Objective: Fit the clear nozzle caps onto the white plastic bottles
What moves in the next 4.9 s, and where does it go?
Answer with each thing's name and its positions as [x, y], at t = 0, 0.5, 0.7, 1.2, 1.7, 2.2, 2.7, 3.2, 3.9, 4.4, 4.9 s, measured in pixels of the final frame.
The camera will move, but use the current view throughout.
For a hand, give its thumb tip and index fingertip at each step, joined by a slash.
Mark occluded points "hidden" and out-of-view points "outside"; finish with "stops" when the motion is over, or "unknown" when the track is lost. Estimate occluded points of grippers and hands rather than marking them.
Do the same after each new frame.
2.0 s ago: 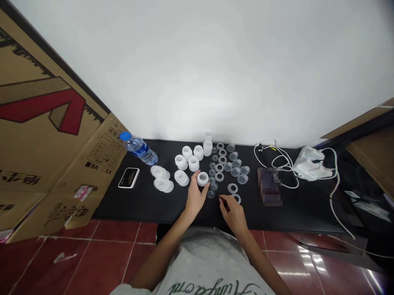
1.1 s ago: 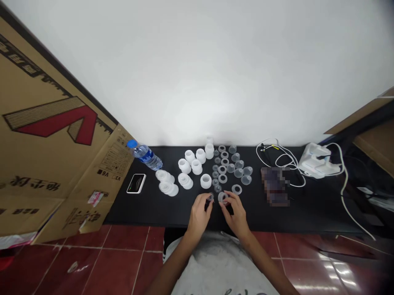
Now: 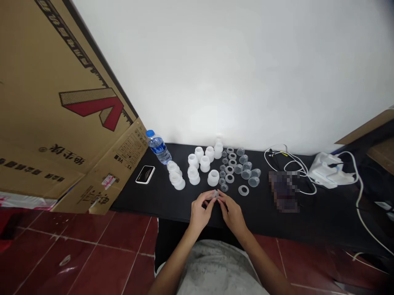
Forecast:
white plastic bottle: [213, 178] [213, 178] [213, 178] [213, 178] [213, 178] [213, 178] [215, 181] [205, 194] [204, 193] [205, 197] [206, 197]
clear nozzle tip: [215, 195] [215, 198] [216, 196] [216, 197] [218, 197] [218, 198] [231, 200] [226, 193] [223, 196] [224, 201] [226, 200]
translucent screw ring: [215, 195] [215, 198] [216, 195] [217, 197] [216, 198] [217, 199] [228, 200] [222, 193] [218, 195] [219, 199] [220, 199]
left hand: [215, 199]/[215, 192] [216, 200]/[214, 198] [216, 200]/[213, 198] [216, 201]/[212, 197] [218, 202]/[217, 190] [219, 203]/[215, 191] [220, 186]/[216, 177] [202, 198]/[198, 189] [201, 195]/[197, 185] [202, 198]/[199, 187] [204, 200]/[200, 188]
right hand: [221, 202]/[216, 198] [222, 200]/[218, 200] [223, 199]/[219, 199] [223, 200]/[220, 200] [224, 199]/[222, 197] [223, 199]/[221, 199] [235, 193]/[234, 205] [229, 194]/[226, 193] [224, 199]/[223, 195] [227, 196]/[225, 206] [221, 204]/[221, 192]

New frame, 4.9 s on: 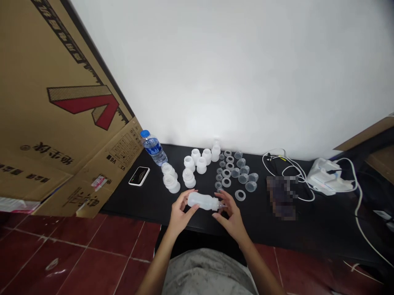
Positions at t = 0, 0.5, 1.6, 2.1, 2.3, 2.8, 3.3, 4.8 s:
white plastic bottle: [201, 201] [202, 203] [198, 201] [197, 200] [188, 195] [193, 205] [201, 201] [199, 200]
clear nozzle tip: [221, 205] [222, 205] [217, 191] [215, 190] [201, 181] [194, 193] [214, 191] [199, 196]
translucent screw ring: [215, 204] [217, 205] [211, 194] [210, 192] [197, 186] [193, 197] [211, 193] [199, 198]
translucent screw ring: [240, 195] [240, 195] [240, 195] [232, 196] stops
clear dome cap: [251, 186] [251, 186] [251, 186] [251, 186] [251, 186] [251, 186] [250, 188] [199, 196]
left hand: [198, 204]/[195, 191] [200, 206]/[196, 194] [200, 206]/[197, 196] [199, 203]/[196, 193] [186, 199]/[188, 193] [197, 212]/[193, 204] [201, 206]/[200, 195] [201, 205]/[196, 195]
right hand: [216, 209]/[216, 197] [214, 208]/[215, 202] [226, 202]/[224, 195] [231, 197]/[231, 190] [230, 198]/[230, 190] [228, 198]/[230, 191] [248, 186]/[253, 182] [230, 200]/[227, 191]

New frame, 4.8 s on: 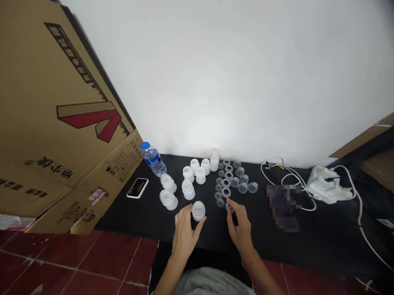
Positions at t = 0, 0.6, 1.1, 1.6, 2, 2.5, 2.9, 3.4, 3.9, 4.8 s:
white plastic bottle: [198, 212] [192, 204] stops
clear nozzle tip: [199, 208] [190, 199] stops
translucent screw ring: [199, 210] [191, 200] stops
translucent screw ring: [230, 207] [226, 212] [225, 216] [216, 213] [214, 212] [212, 211] [220, 215] [220, 218] [220, 220] [212, 219]
clear nozzle tip: [220, 202] [220, 202] [220, 202] [224, 206] [219, 211] [222, 216] [222, 214] [218, 214] [220, 214] [216, 213]
clear dome cap: [199, 208] [189, 198] stops
clear dome cap: [243, 188] [243, 188] [243, 188] [243, 188] [243, 188] [243, 188] [243, 188] [243, 188] [243, 188] [236, 199]
left hand: [201, 217]/[195, 207] [196, 213]/[183, 200] [214, 232]/[223, 222] [217, 219]/[218, 219] [215, 216]/[214, 208] [211, 213]/[213, 208] [220, 224]/[221, 213] [220, 227]/[224, 214] [216, 222]/[220, 216] [212, 217]/[211, 216]
right hand: [230, 212]/[227, 202] [223, 209]/[223, 202] [227, 208]/[223, 207] [230, 208]/[229, 208] [222, 214]/[219, 213] [224, 215]/[222, 215] [222, 215]/[223, 212] [225, 217]/[225, 217] [221, 220]/[222, 219] [236, 198]/[239, 195]

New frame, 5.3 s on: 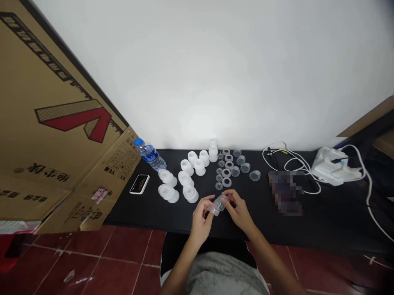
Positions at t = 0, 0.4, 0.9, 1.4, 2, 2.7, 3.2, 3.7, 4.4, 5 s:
white plastic bottle: [199, 167] [199, 167] [199, 167] [200, 169] [220, 187] [210, 208] stops
translucent screw ring: [215, 210] [215, 208] [212, 208] [214, 210] [224, 211] [229, 208] [224, 206] stops
clear nozzle tip: [217, 205] [216, 202] [214, 202] [216, 204] [223, 206] [232, 208] stops
clear dome cap: [220, 202] [229, 194] [233, 195] [232, 194] stops
left hand: [214, 208]/[214, 208] [214, 207]/[214, 206] [212, 208]/[213, 202] [214, 208]/[216, 205] [215, 211]/[209, 204] [206, 205]/[206, 199] [206, 205]/[204, 200] [206, 205]/[205, 201] [205, 203]/[204, 201] [207, 206]/[205, 202]
right hand: [223, 199]/[222, 196] [231, 192]/[232, 189] [229, 194]/[226, 187] [202, 171]/[201, 170] [221, 210]/[223, 198] [232, 204]/[227, 201] [227, 212]/[227, 203] stops

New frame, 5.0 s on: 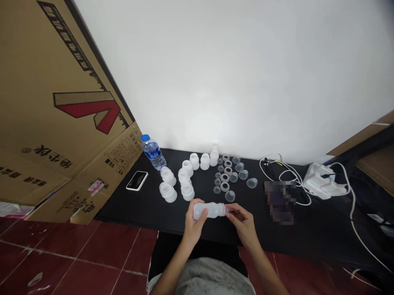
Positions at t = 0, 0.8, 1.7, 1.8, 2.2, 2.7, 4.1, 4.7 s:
clear nozzle tip: [227, 211] [226, 212] [227, 215] [228, 216] [226, 214] [227, 217] [228, 199] [226, 203]
left hand: [206, 207]/[203, 204] [204, 205]/[202, 205] [205, 209]/[203, 206] [205, 209]/[204, 206] [205, 209]/[203, 206] [208, 213]/[206, 209] [215, 213]/[213, 204] [213, 213]/[209, 205]
right hand: [226, 213]/[226, 208] [226, 216]/[226, 211] [229, 210]/[228, 222] [232, 209]/[230, 226] [230, 210]/[228, 219] [223, 216]/[221, 216] [235, 198]/[234, 194] [233, 200]/[235, 211]

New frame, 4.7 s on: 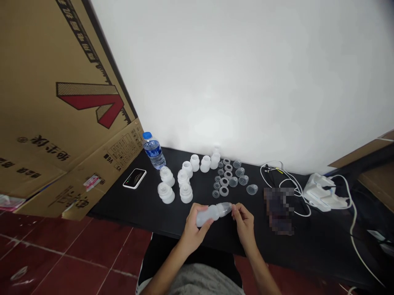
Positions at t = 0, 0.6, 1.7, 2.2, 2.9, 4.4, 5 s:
white plastic bottle: [208, 216] [206, 216] [177, 203] stops
translucent screw ring: [220, 211] [213, 211] [174, 198] stops
clear nozzle tip: [225, 208] [217, 209] [172, 196] stops
clear dome cap: [226, 208] [217, 209] [171, 195] stops
left hand: [211, 218]/[207, 210] [212, 219]/[213, 205] [181, 210]/[167, 207] [213, 204]/[214, 194] [216, 193]/[219, 183] [219, 195]/[221, 189] [219, 194]/[220, 188]
right hand: [233, 205]/[234, 217] [214, 228]/[217, 208] [224, 198]/[222, 197] [222, 197]/[224, 197] [223, 194]/[222, 196] [225, 187]/[223, 189] [224, 188]/[223, 191]

